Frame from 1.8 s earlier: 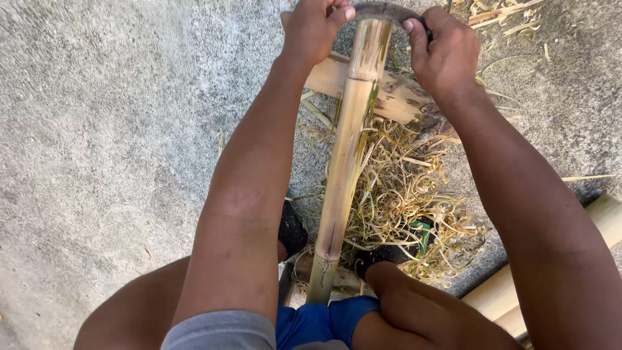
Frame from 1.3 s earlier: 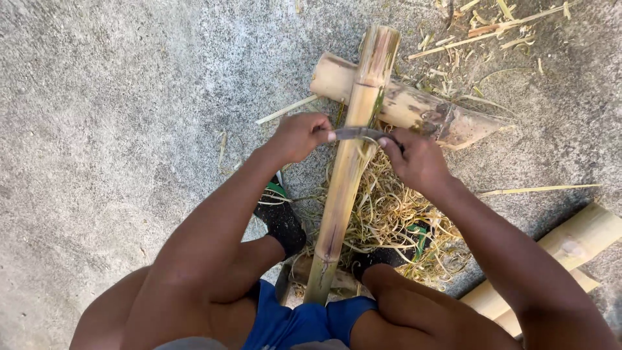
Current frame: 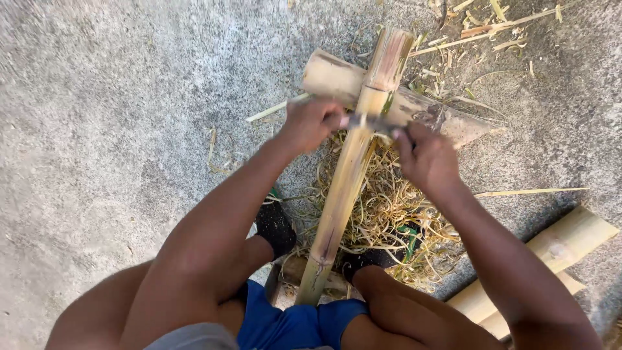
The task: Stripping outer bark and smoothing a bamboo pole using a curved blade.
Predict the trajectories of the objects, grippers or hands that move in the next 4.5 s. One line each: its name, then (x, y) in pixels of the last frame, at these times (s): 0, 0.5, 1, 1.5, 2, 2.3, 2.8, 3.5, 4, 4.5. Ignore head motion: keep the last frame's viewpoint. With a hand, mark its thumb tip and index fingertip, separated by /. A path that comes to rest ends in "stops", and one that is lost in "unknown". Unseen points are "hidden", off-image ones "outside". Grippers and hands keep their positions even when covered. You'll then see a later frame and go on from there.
curved sickle blade: (377, 124) (404, 39) (404, 22) (392, 47) (364, 147) (412, 45) (425, 45) (423, 47) (410, 85) (368, 194)
long partly stripped bamboo pole: (350, 169) (350, 169) (350, 169) (350, 169) (350, 169) (349, 175) (371, 178) (396, 177) stops
left hand: (344, 120)/(338, 125) (366, 35)/(356, 42) (364, 13)/(354, 13) (352, 44)/(344, 50) (330, 147)/(323, 149) (367, 162)/(336, 139) (380, 182)/(366, 146) (388, 38)/(382, 34) (375, 78)/(369, 76) (336, 187)/(331, 191)
right hand: (399, 129)/(401, 141) (423, 50)/(421, 65) (416, 31)/(417, 49) (408, 51)/(407, 65) (379, 151)/(383, 163) (434, 75)/(427, 97) (449, 62)/(446, 82) (440, 59)/(438, 77) (431, 94)/(430, 113) (387, 202)/(388, 211)

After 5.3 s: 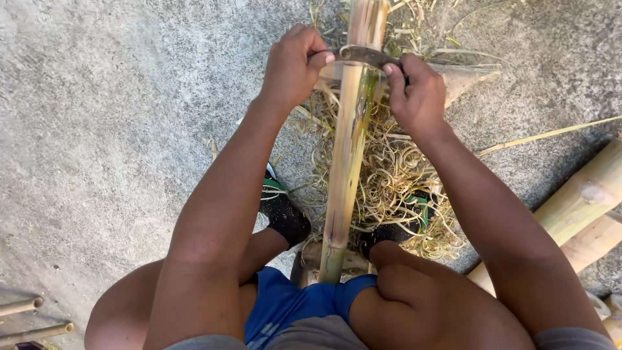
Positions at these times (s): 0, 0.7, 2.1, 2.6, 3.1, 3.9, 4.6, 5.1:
curved sickle blade: (371, 56) (357, 176) (356, 60) (357, 200) (452, 27) (394, 3) (392, 2) (385, 17)
long partly stripped bamboo pole: (349, 144) (349, 144) (349, 144) (349, 144) (349, 163) (355, 157) stops
left hand: (333, 56)/(320, 57) (321, 184)/(318, 186) (316, 62)/(306, 66) (322, 200)/(319, 201) (361, 185)/(345, 160) (352, 7)/outside (349, 3)/(344, 0) (345, 16)/(340, 18)
right hand: (390, 65)/(396, 79) (376, 183)/(380, 189) (375, 73)/(379, 84) (377, 202)/(381, 207) (464, 51)/(452, 74) (414, 15)/(422, 34) (413, 10)/(422, 28) (411, 26)/(415, 50)

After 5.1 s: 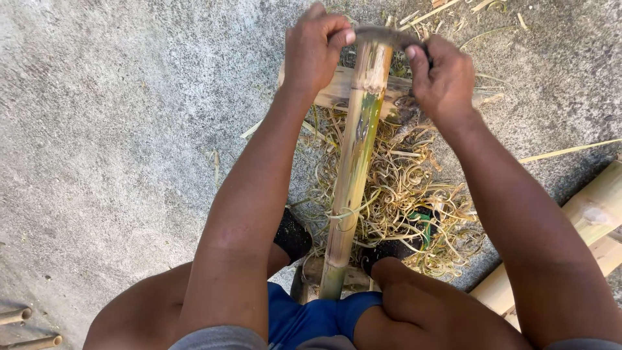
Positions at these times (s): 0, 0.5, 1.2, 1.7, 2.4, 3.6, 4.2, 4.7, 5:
curved sickle blade: (391, 37) (393, 75) (396, 75) (403, 76) (385, 76) (388, 25) (361, 66) (365, 79) (371, 68)
long partly stripped bamboo pole: (352, 169) (352, 169) (352, 169) (352, 169) (352, 169) (358, 169) (361, 163) stops
left hand: (352, 36)/(347, 38) (347, 72)/(345, 76) (349, 74)/(345, 78) (357, 72)/(358, 76) (356, 128)/(328, 111) (371, 210)/(345, 199) stops
right hand: (415, 46)/(419, 68) (410, 86)/(414, 104) (422, 78)/(420, 91) (422, 99)/(431, 114) (410, 88)/(415, 102) (411, 65)/(404, 82) (404, 77)/(400, 90) (400, 84)/(394, 94) (399, 83)/(398, 90)

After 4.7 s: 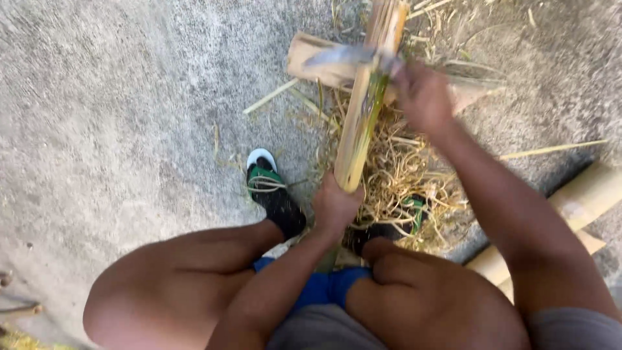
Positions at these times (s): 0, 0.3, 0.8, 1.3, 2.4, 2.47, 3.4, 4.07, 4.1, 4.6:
curved sickle blade: (369, 55) (375, 46) (370, 46) (371, 53) (375, 50) (374, 50) (364, 174) (359, 127) (356, 142) (376, 45)
long partly stripped bamboo pole: (356, 142) (355, 143) (348, 131) stops
left hand: (361, 189)/(337, 174) (361, 191)/(337, 174) (335, 129)/(318, 108) (344, 51)/(345, 55) (349, 40)/(344, 41) (349, 42)/(344, 41) (337, 166)/(336, 166) (332, 123)/(327, 128) (330, 138)/(327, 141) (344, 43)/(339, 48)
right hand: (404, 63)/(396, 75) (401, 64)/(399, 71) (397, 59)/(399, 71) (386, 62)/(394, 72) (389, 60)/(396, 78) (389, 61)/(397, 78) (380, 170)/(383, 181) (378, 136)/(381, 146) (375, 149)/(380, 158) (396, 56)/(400, 71)

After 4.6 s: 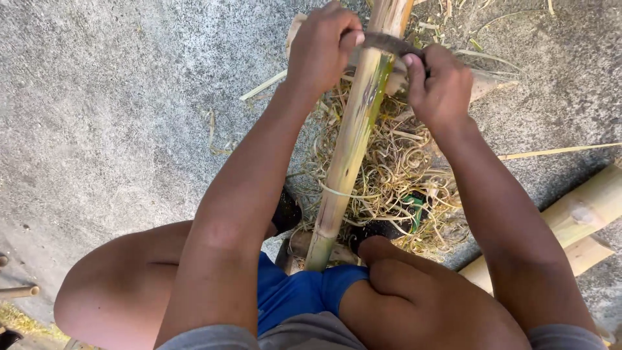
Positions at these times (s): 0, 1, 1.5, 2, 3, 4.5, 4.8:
curved sickle blade: (391, 44) (379, 54) (374, 61) (359, 128) (385, 49) (375, 33) (365, 64)
left hand: (356, 40)/(351, 45) (340, 42)/(333, 43) (335, 46)/(328, 51) (319, 122)/(316, 127) (350, 22)/(344, 26) (330, 25)/(327, 31) (328, 55)/(322, 61)
right hand: (411, 56)/(414, 72) (398, 72)/(401, 86) (397, 76)/(398, 90) (381, 139)/(383, 148) (403, 67)/(399, 81) (394, 51)/(399, 65) (388, 82)/(390, 96)

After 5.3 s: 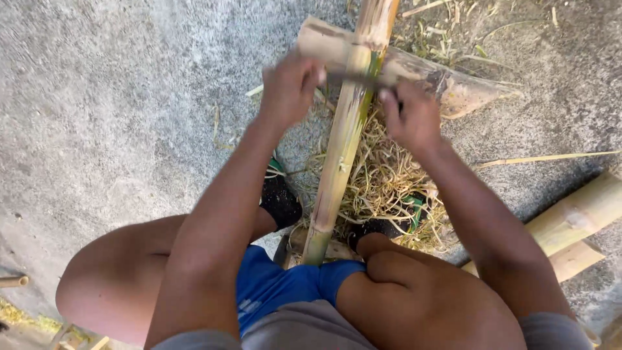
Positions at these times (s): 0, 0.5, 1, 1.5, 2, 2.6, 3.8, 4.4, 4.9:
curved sickle blade: (363, 81) (372, 88) (424, 78) outside outside (406, 42) (412, 3) (378, 103) (357, 202)
long partly stripped bamboo pole: (345, 131) (345, 131) (345, 131) (358, 113) (367, 129) stops
left hand: (321, 78)/(318, 84) (335, 80)/(333, 88) (339, 126)/(323, 110) (387, 110)/(356, 99) outside (366, 33)/(363, 42) outside/(362, 8) (339, 92)/(339, 101) (320, 203)/(320, 205)
right hand: (387, 95)/(388, 100) (392, 105)/(396, 117) (443, 125)/(430, 138) outside/(461, 16) outside/(450, 7) (430, 49)/(425, 63) (435, 19)/(440, 43) (402, 109)/(407, 121) (380, 200)/(387, 206)

